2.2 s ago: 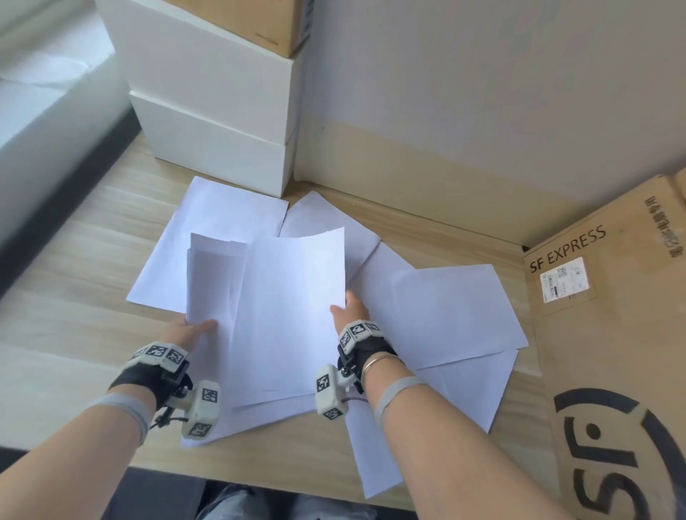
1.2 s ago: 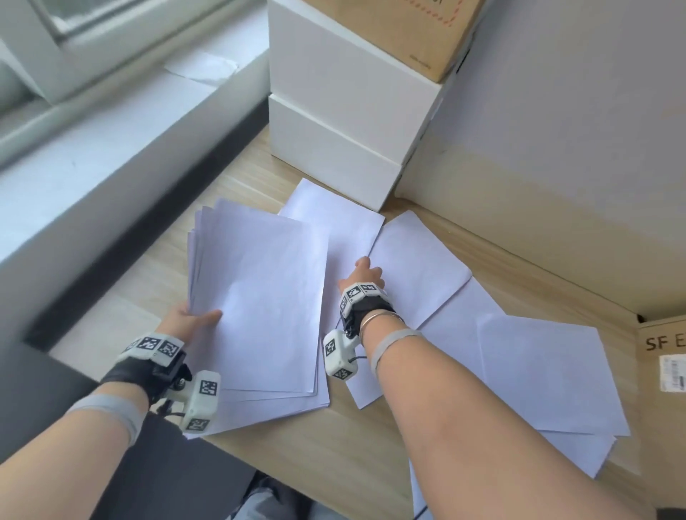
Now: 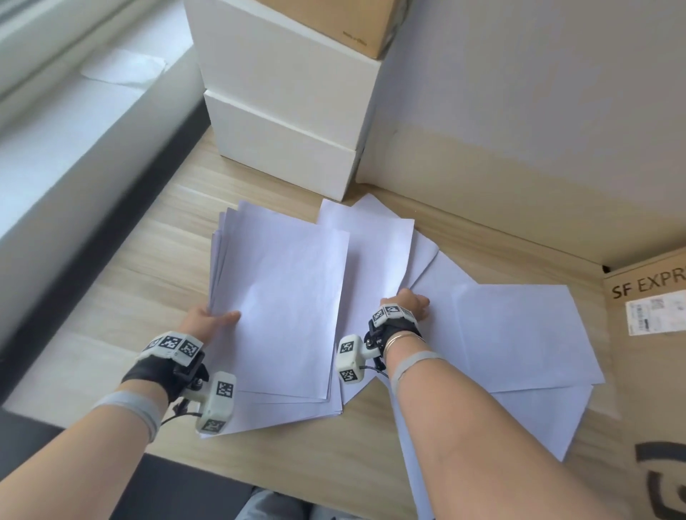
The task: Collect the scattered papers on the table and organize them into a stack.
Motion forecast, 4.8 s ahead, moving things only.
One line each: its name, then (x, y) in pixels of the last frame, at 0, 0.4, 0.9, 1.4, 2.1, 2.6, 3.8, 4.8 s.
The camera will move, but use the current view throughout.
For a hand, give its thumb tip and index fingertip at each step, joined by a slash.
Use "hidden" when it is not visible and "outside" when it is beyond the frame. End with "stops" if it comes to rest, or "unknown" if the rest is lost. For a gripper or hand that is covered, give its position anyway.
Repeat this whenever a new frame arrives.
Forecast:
stack of white papers: (277, 313) (291, 316) (305, 330) (318, 342) (316, 328) (334, 334) (333, 342) (338, 342)
white paper sheet: (373, 268) (385, 284) (455, 272) (332, 340) hidden hidden hidden hidden
white paper sheet: (418, 254) (430, 246) (536, 238) (390, 266) hidden hidden hidden hidden
white paper sheet: (527, 336) (527, 336) (527, 336) (527, 336) (532, 334) (525, 328) (480, 341) (440, 309)
white paper sheet: (439, 343) (439, 343) (439, 343) (439, 343) (439, 343) (439, 343) (473, 442) (438, 400)
white paper sheet: hidden hidden hidden hidden hidden (311, 308) (317, 314) (324, 300)
left hand: (239, 313)/(225, 320) (253, 315)/(247, 316) (272, 329)/(260, 327) (275, 323)/(254, 326) (289, 323)/(275, 323) (305, 327)/(296, 321) (306, 332)/(298, 326) (311, 333)/(301, 327)
right hand: (398, 304)/(405, 301) (416, 307)/(416, 291) (504, 309)/(496, 302) (397, 315)/(396, 328) (457, 351)/(478, 327) (499, 364)/(484, 353) (511, 386)/(536, 382) (460, 357)/(475, 347)

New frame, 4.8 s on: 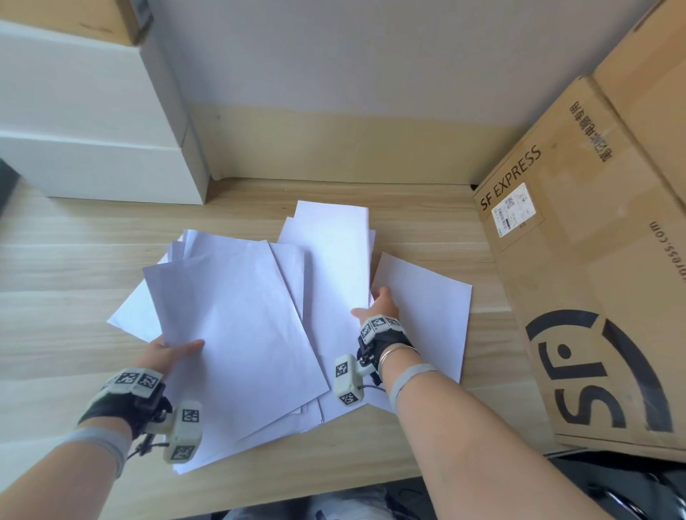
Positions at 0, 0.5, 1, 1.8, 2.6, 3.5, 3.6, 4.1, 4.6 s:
stack of white papers: (238, 343) (254, 337) (260, 339) (249, 342) (299, 294) (301, 214) (302, 216) (290, 223) (259, 221)
white paper sheet: (334, 273) (414, 292) (422, 298) (345, 277) hidden hidden hidden hidden hidden
white paper sheet: (327, 359) (383, 380) (396, 390) (315, 396) hidden hidden hidden hidden hidden
white paper sheet: (427, 319) (427, 319) (483, 319) (367, 412) hidden hidden hidden hidden hidden
white paper sheet: (137, 311) (149, 306) (210, 328) stops
left hand: (200, 346)/(194, 343) (220, 333)/(212, 333) (228, 331)/(225, 331) (234, 331)/(230, 328) (261, 315)/(256, 312) (273, 226)/(261, 197) (274, 235)/(261, 212) (263, 245)/(250, 228) (231, 228)/(221, 231)
right hand: (358, 311)/(373, 296) (431, 330)/(436, 327) (449, 335)/(461, 331) (389, 300)/(393, 274) (333, 287)/(349, 278) (343, 207)/(357, 189) (335, 225)/(348, 212) (323, 245)/(336, 231) (298, 221)/(315, 218)

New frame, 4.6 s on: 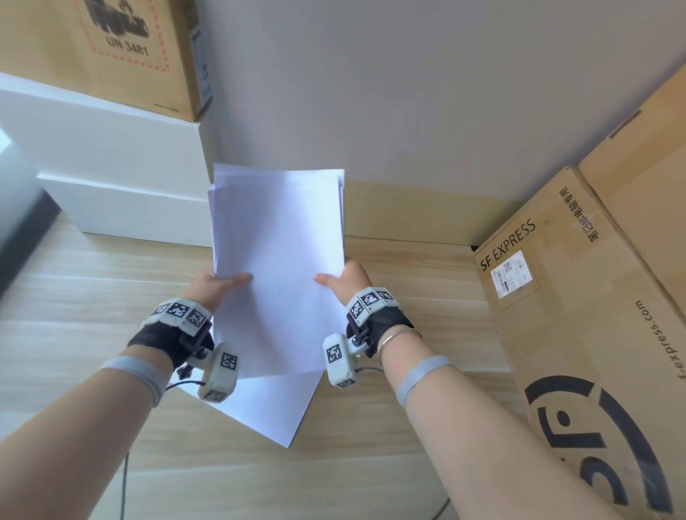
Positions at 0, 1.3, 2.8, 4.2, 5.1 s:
stack of white papers: (279, 271) (225, 362) (300, 276) (300, 263) (316, 286)
white paper sheet: (268, 399) (314, 314) hidden hidden hidden
left hand: (254, 277)/(243, 279) (191, 365)/(177, 370) (269, 288)/(258, 265) (255, 295)/(246, 283) (270, 297)/(256, 285)
right hand: (315, 274)/(329, 272) (380, 309)/(375, 307) (333, 277)/(341, 270) (377, 250)/(380, 250) (367, 312)/(377, 303)

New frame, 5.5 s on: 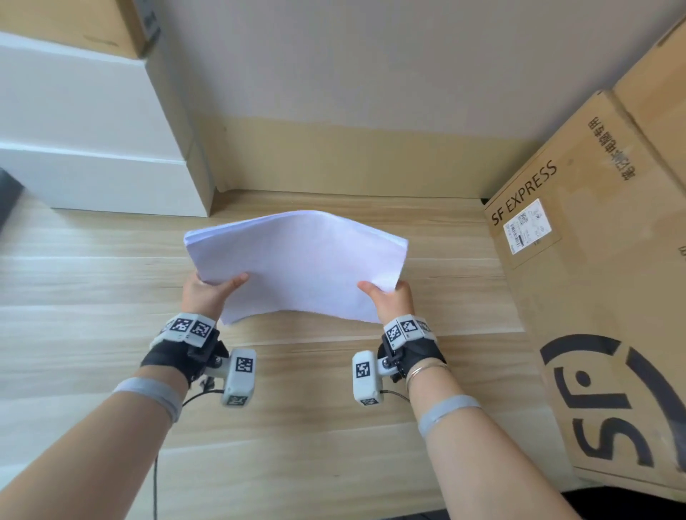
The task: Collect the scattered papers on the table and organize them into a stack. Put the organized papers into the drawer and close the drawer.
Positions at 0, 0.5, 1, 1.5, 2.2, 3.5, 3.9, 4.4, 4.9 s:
stack of white papers: (298, 266) (295, 252) (285, 225) (281, 262) (257, 305) outside outside outside outside
left hand: (252, 270)/(232, 262) (260, 230)/(266, 210) (247, 235)/(245, 231) (258, 264)/(238, 250) (250, 324)/(239, 316) outside outside outside outside
right hand: (359, 284)/(364, 282) (346, 214)/(349, 221) (344, 219)/(346, 210) (329, 260)/(341, 253) (310, 291)/(323, 294) outside outside outside outside

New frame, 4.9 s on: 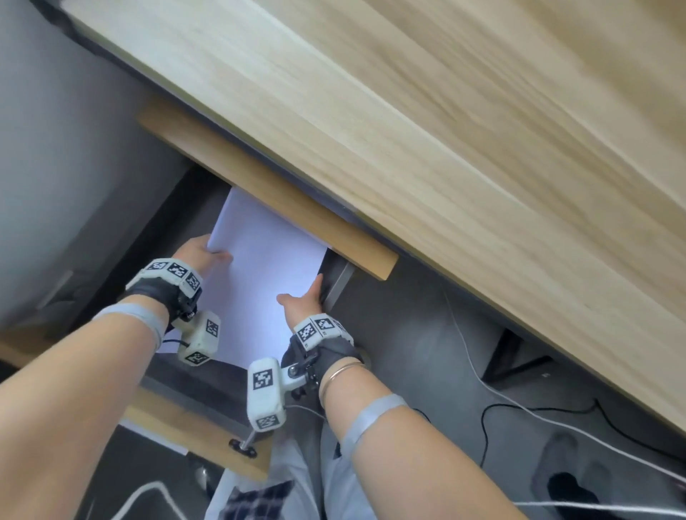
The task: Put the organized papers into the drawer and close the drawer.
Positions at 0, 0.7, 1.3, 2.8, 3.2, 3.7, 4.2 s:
stack of white papers: (257, 281) (286, 278) (271, 277) (272, 255) (272, 255) hidden hidden
gray drawer with wooden front: (161, 413) (161, 413) (161, 413) (192, 337) (232, 274) (261, 212) (276, 223)
left hand: (233, 257)/(232, 252) (246, 247)/(247, 240) (241, 256)/(228, 224) (186, 350)/(172, 342) (224, 275)/(226, 287) (251, 226)/(260, 228) (266, 225)/(272, 224)
right hand: (284, 299)/(321, 275) (301, 297)/(300, 278) (312, 283)/(300, 274) (392, 154)/(392, 173) (392, 148)/(393, 171) stops

